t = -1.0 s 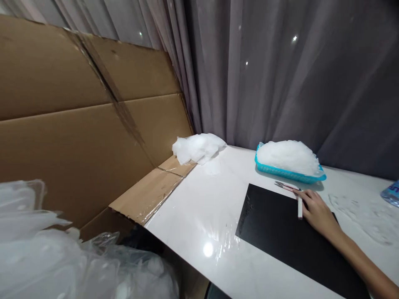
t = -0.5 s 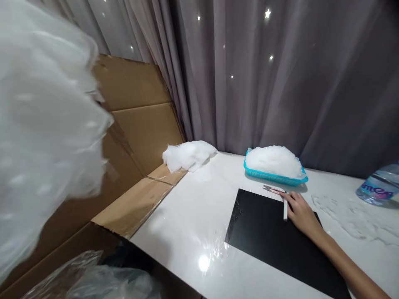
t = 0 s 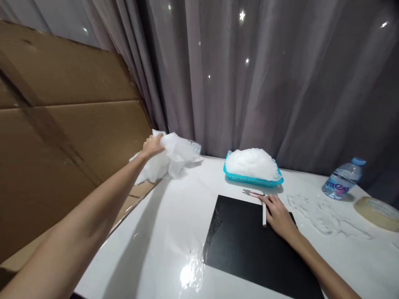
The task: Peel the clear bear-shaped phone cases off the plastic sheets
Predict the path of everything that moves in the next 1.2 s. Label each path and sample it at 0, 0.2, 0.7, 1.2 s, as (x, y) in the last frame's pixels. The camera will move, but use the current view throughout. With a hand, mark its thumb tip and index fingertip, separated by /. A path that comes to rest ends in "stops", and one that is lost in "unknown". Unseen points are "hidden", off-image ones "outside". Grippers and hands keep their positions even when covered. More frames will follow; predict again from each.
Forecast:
left hand: (169, 138)/(166, 133) (168, 145)/(165, 132) (175, 162)/(174, 157) (179, 172)/(173, 165)

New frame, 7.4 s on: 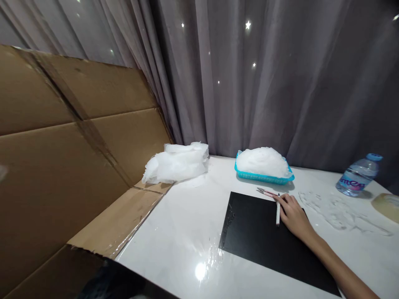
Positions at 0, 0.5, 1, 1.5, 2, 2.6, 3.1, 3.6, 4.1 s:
plastic sheet with clear bear cases: hidden hidden (170, 153) (171, 158) (168, 160) (145, 128) (251, 181) (254, 195) (270, 191)
white craft knife: (278, 213) (275, 212) (276, 211) (275, 209) (275, 211) (274, 210) (289, 209) (283, 219) (310, 212)
right hand: (281, 204)/(271, 195) (279, 203)/(268, 193) (279, 202)/(267, 190) (280, 201)/(269, 191) (280, 202)/(268, 191) (280, 202)/(271, 193) (277, 194)/(273, 191) (265, 203)/(265, 203) (290, 186)/(281, 178)

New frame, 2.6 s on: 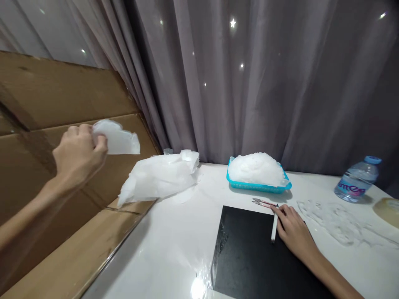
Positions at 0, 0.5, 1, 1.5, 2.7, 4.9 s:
plastic sheet with clear bear cases: (115, 139) (247, 201) (250, 215) (270, 214) (266, 256) (261, 270)
white craft knife: (274, 227) (292, 228) (286, 243) (323, 243) (274, 240) (284, 249)
left hand: (101, 136)/(95, 130) (239, 184)/(235, 194) (243, 202)/(239, 210) (248, 207)/(235, 206) (242, 228)/(244, 214) unknown
right hand: (280, 216)/(269, 205) (277, 210)/(272, 206) (263, 223)/(264, 223) (293, 205)/(281, 195) (265, 231)/(264, 216) (269, 236)/(268, 223)

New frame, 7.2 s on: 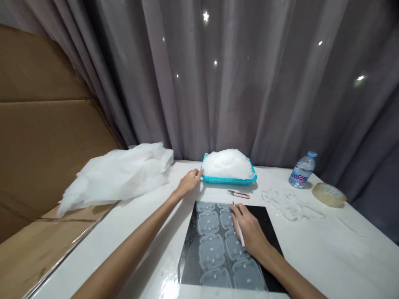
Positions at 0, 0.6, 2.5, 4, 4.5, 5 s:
blue basket of clear cases: (228, 167) (229, 164) hidden (227, 167) (231, 162) (251, 170)
white craft knife: (240, 230) (237, 232) (234, 237) (238, 227) stops
left hand: (203, 172)/(200, 172) (206, 161)/(206, 163) unknown
right hand: (236, 216)/(227, 207) (230, 216)/(223, 204) (233, 221)/(220, 213) (254, 163)/(253, 165) (257, 160)/(257, 161) (288, 171)/(288, 178)

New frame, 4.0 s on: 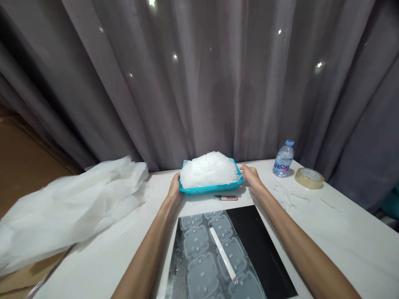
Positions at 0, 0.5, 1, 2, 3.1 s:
blue basket of clear cases: (210, 174) (211, 169) (227, 175) outside outside
left hand: (183, 168)/(186, 170) (184, 163)/(183, 169) (194, 166)/(191, 174) (303, 272)/(272, 272) outside
right hand: (238, 163)/(238, 165) (240, 160)/(241, 160) (271, 168)/(272, 175) outside unknown

